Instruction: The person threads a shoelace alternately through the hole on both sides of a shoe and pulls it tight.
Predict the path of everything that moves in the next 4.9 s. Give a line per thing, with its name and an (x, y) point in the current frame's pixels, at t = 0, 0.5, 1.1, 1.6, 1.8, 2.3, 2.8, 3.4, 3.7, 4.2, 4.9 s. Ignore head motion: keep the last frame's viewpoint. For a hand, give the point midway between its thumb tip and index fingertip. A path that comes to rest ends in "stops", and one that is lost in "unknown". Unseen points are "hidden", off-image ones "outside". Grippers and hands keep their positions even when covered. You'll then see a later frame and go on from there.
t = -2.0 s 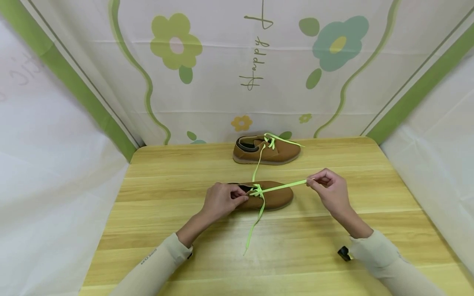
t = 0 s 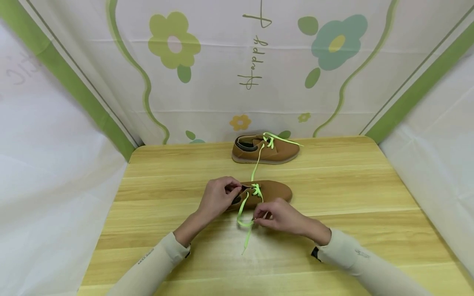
right hand: (255, 223) (242, 231) (240, 241) (243, 241) (247, 242) (250, 247) (247, 235) (253, 207) (255, 196) (254, 191) (252, 188)

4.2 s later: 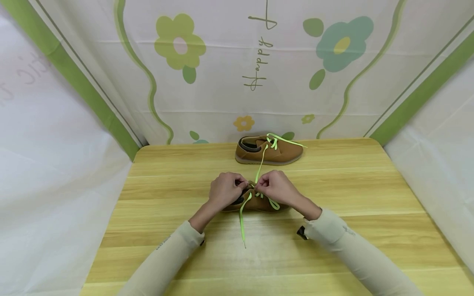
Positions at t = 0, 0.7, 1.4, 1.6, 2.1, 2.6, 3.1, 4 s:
right hand: (257, 192) (256, 189) (250, 187) (250, 187) (249, 184) (259, 173) (284, 167) (307, 167)

